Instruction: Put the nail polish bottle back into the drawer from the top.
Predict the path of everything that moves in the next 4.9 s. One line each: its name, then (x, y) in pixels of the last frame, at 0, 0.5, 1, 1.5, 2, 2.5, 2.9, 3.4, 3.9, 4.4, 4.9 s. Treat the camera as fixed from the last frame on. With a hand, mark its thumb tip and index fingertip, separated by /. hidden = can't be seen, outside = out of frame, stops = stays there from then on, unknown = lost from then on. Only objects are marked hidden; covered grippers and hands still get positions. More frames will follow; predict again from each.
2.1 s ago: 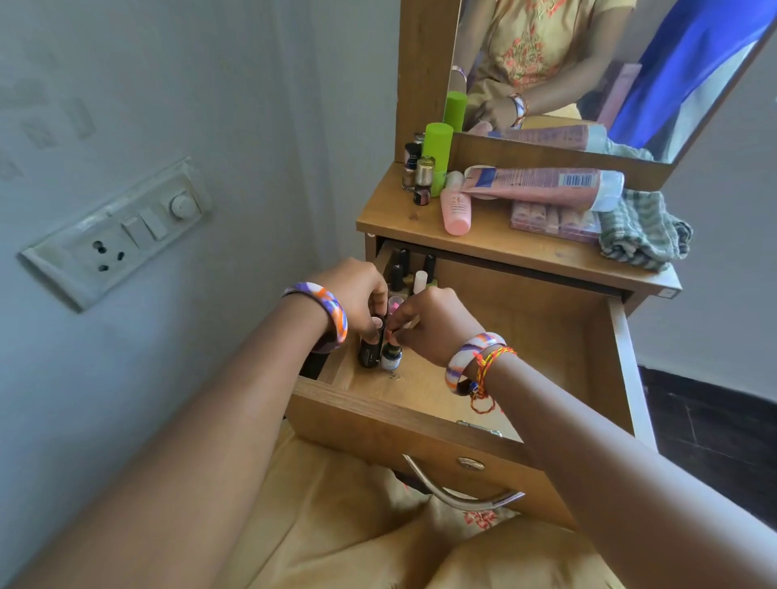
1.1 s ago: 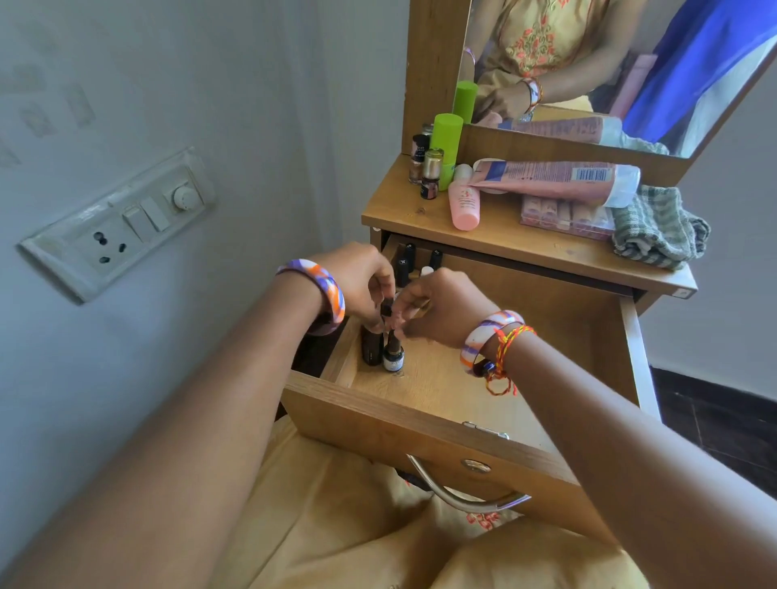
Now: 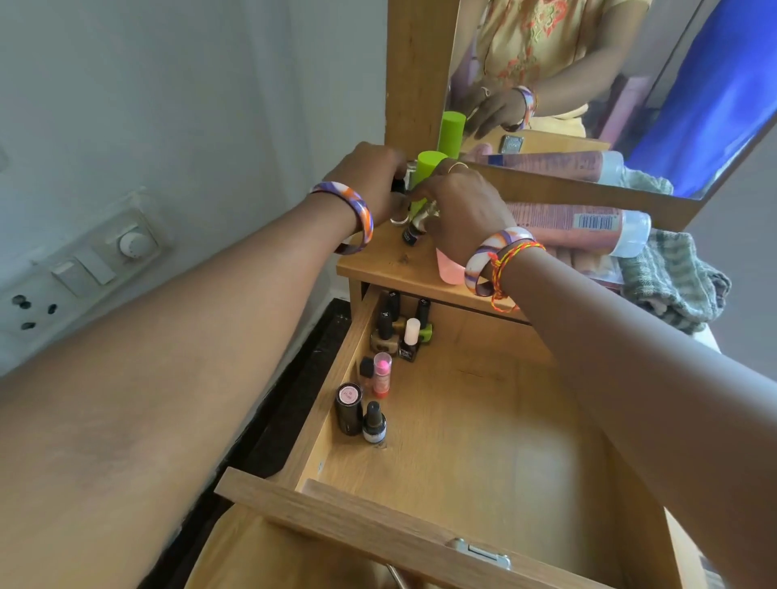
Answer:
black-capped nude nail polish bottle: (399, 204) (378, 228) (359, 437) (346, 447) (334, 457) (325, 465) stops
gold-capped nail polish bottle: (418, 225) (412, 238) (412, 450) (390, 457) (370, 463) (352, 468) (352, 475) stops
silver-capped nail polish bottle: (406, 194) (406, 194) (406, 194) (406, 194) (406, 194) (406, 194) (406, 194) (408, 186) (377, 173) (402, 312) (425, 318)
left hand: (400, 194)/(396, 182) (377, 194)/(378, 182) (379, 404)/(372, 392) (337, 440)/(345, 428) (332, 419)/(341, 409) (349, 427)/(368, 416) (390, 244)/(405, 235) (404, 186)/(407, 162) (371, 151)/(359, 129) (421, 277)/(407, 266) (440, 301)/(433, 277)
right hand: (432, 215)/(411, 188) (430, 221)/(419, 203) (402, 420)/(420, 404) (353, 452)/(366, 407) (357, 435)/(362, 414) (347, 470)/(361, 442) (404, 330)/(419, 324) (441, 242)/(461, 237) (452, 246)/(462, 250) (450, 294)/(462, 295) (494, 274)/(487, 233)

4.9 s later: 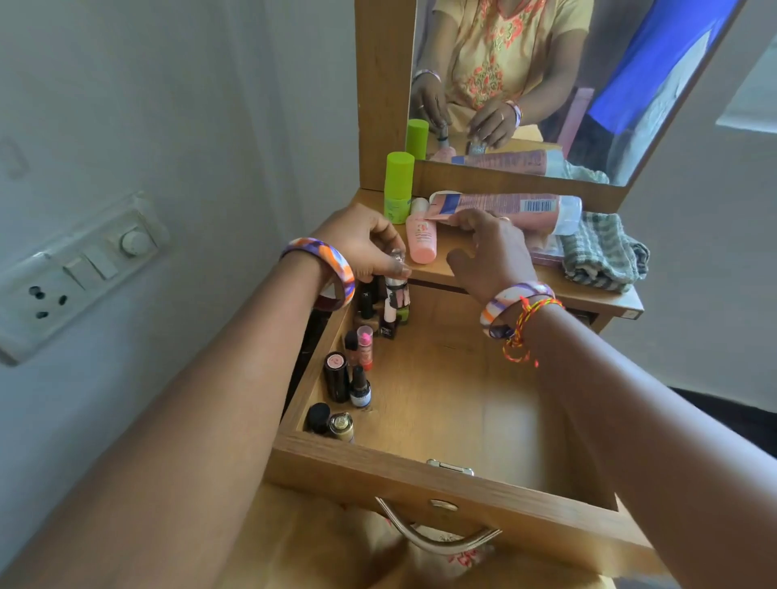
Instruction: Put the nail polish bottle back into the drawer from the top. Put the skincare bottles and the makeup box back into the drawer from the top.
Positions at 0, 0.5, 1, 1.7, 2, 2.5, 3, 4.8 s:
silver-capped nail polish bottle: (397, 285) (411, 312) (388, 382) (362, 415) (344, 407) (332, 403) stops
pink lotion tube: (505, 211) (505, 211) (505, 211) (505, 211) (505, 211) (505, 211) (505, 211) (488, 294)
left hand: (410, 272)/(404, 254) (413, 317)/(419, 294) (359, 282)/(351, 276) (354, 306)/(346, 303) (354, 305)/(345, 303) (355, 307)/(346, 305) (359, 279)/(351, 275) (393, 196)/(420, 241)
right hand: (455, 251)/(448, 217) (399, 338)/(402, 327) (387, 395)/(390, 376) (371, 431)/(374, 428) (368, 425)/(358, 424) (369, 436)/(339, 420) (384, 427)/(356, 412) (499, 305)/(506, 309)

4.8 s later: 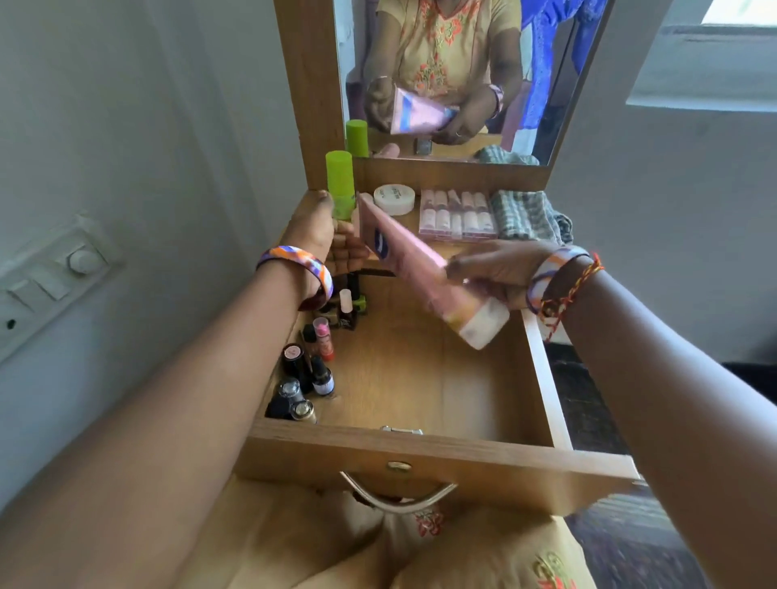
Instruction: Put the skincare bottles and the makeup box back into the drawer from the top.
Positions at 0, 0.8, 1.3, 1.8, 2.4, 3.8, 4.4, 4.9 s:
pink lotion tube: (427, 273) (410, 406) (420, 423) stops
small pink bottle: (359, 219) (359, 219) (359, 219) (367, 224) (400, 266) (506, 414) stops
left hand: (329, 191)/(358, 230) (417, 378)/(398, 377) (414, 383)/(395, 383) (365, 217)/(360, 227) (407, 297)/(409, 276) (484, 395)/(484, 395) (428, 267)/(429, 272) (345, 199)/(337, 196)
right hand: (435, 281)/(442, 283) (437, 433)/(417, 393) (428, 409)/(409, 381) (379, 223)/(385, 222) (417, 293)/(407, 272) (484, 369)/(487, 362) (433, 277)/(430, 256) (344, 199)/(361, 176)

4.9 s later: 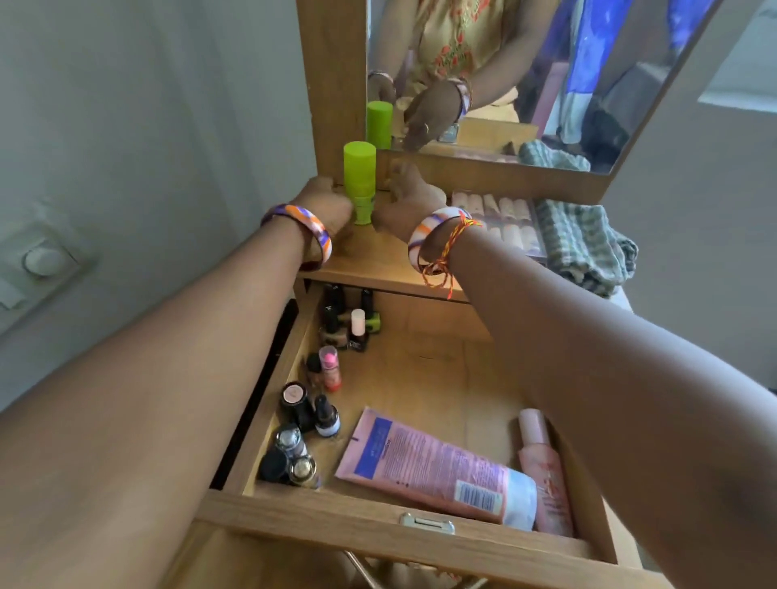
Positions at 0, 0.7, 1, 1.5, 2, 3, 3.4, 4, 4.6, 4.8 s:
lime green bottle: (359, 182) (474, 345) (521, 366) (541, 345) (549, 350) (552, 368) stops
clear makeup box of lipsticks: (495, 223) (495, 223) (495, 223) (495, 223) (495, 223) (492, 226) (503, 225) (489, 219) (470, 302) (470, 357)
left hand: (364, 202)/(354, 196) (470, 382)/(485, 354) (521, 388)/(513, 361) (528, 360)/(512, 336) (529, 350)/(510, 327) (464, 226)/(443, 223) unknown
right hand: (363, 203)/(384, 173) (505, 359)/(489, 341) (533, 378)/(527, 360) (549, 366)/(544, 339) (570, 358)/(559, 335) (503, 273)/(500, 232) (510, 276)/(509, 255) (505, 245)/(506, 272) (515, 327)/(503, 322) (512, 380)/(503, 383)

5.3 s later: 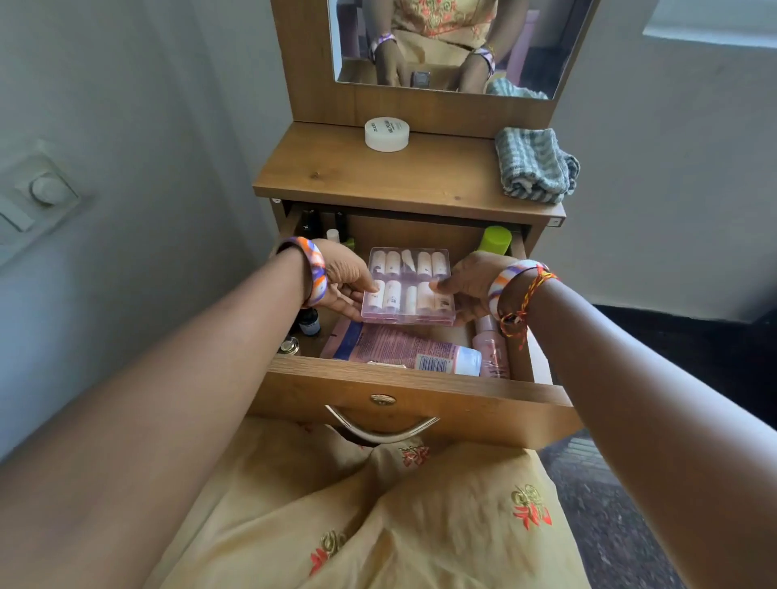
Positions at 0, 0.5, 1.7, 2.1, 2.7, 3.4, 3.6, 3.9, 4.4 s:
clear makeup box of lipsticks: (408, 285) (392, 283) (384, 285) (391, 277) stops
round white jar: (386, 134) (386, 134) (386, 134) (389, 134) (387, 140) (442, 264) (447, 282) (448, 288) (445, 300)
left hand: (374, 293)/(377, 296) (376, 288)/(372, 285) (397, 257)/(384, 269) (374, 134)/(383, 129) (358, 126)/(349, 139) (435, 247)/(435, 255) (434, 274)/(433, 276) (437, 276)/(431, 273) (437, 282)/(436, 287)
right hand: (428, 287)/(435, 294) (419, 260)/(418, 281) (409, 253)/(419, 267) (432, 146)/(421, 140) (411, 119)/(410, 125) (462, 236)/(463, 248) (460, 266)/(463, 266) (454, 299)/(466, 272) (462, 294)/(463, 283)

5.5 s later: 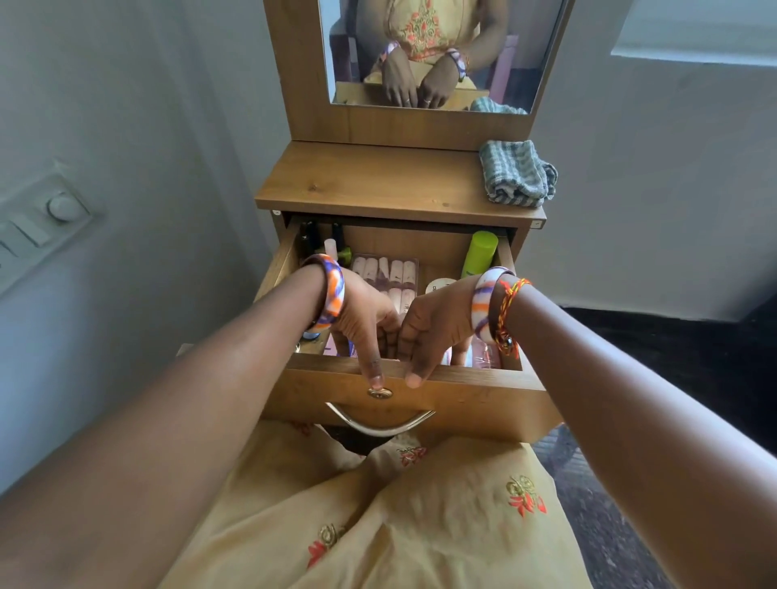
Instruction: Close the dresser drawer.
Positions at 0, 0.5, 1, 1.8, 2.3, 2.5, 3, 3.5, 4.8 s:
wooden dresser drawer: hidden hidden (388, 317) (392, 282) (395, 262) (396, 254) stops

